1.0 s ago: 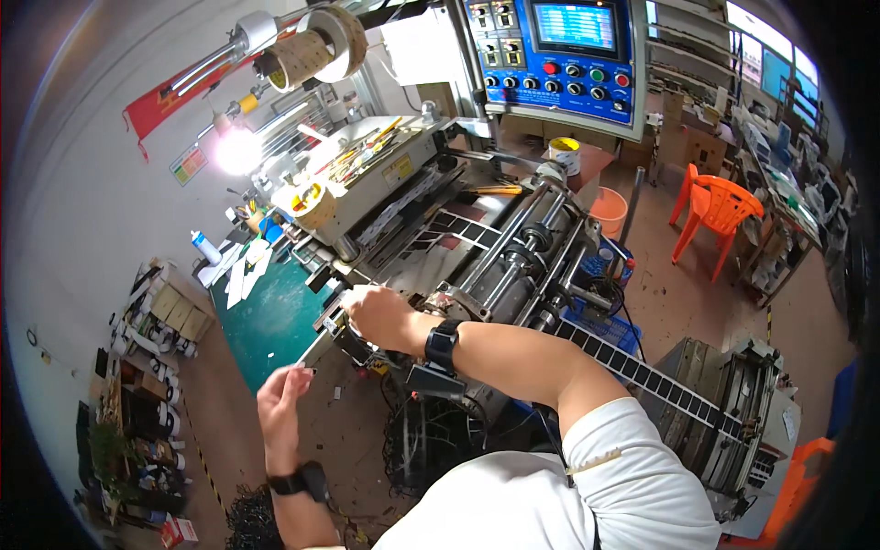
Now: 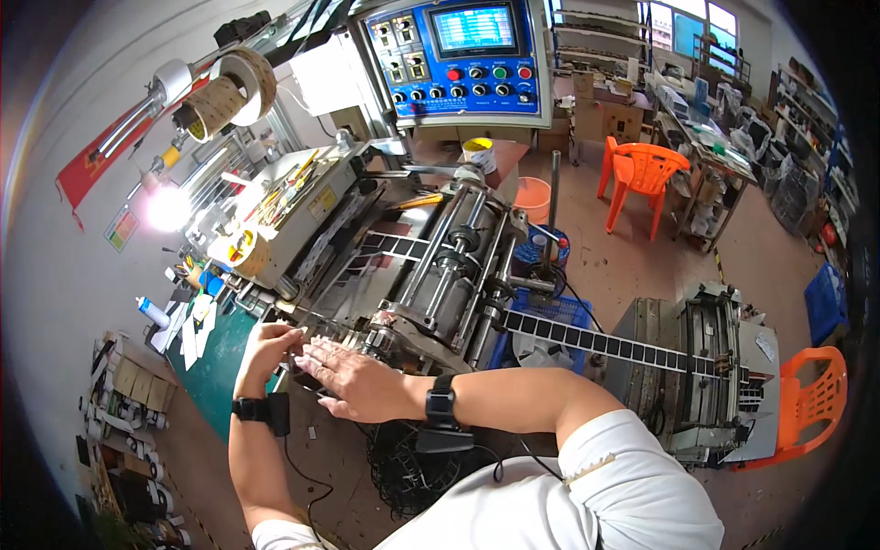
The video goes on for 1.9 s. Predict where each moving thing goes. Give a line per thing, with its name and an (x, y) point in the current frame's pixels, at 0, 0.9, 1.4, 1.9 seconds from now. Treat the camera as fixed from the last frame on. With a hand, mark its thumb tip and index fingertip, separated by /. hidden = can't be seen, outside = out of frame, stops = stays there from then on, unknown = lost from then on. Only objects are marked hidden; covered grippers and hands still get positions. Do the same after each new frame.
thin metal ruler: hidden (214, 341) (233, 360) (255, 379)
left hand: (296, 330)/(300, 338) (240, 334)/(240, 338) (255, 352)/(256, 359) (239, 405)/(245, 414)
right hand: (327, 399)/(305, 362) (630, 484)/(634, 488) (633, 482)/(635, 484) (624, 443)/(621, 431)

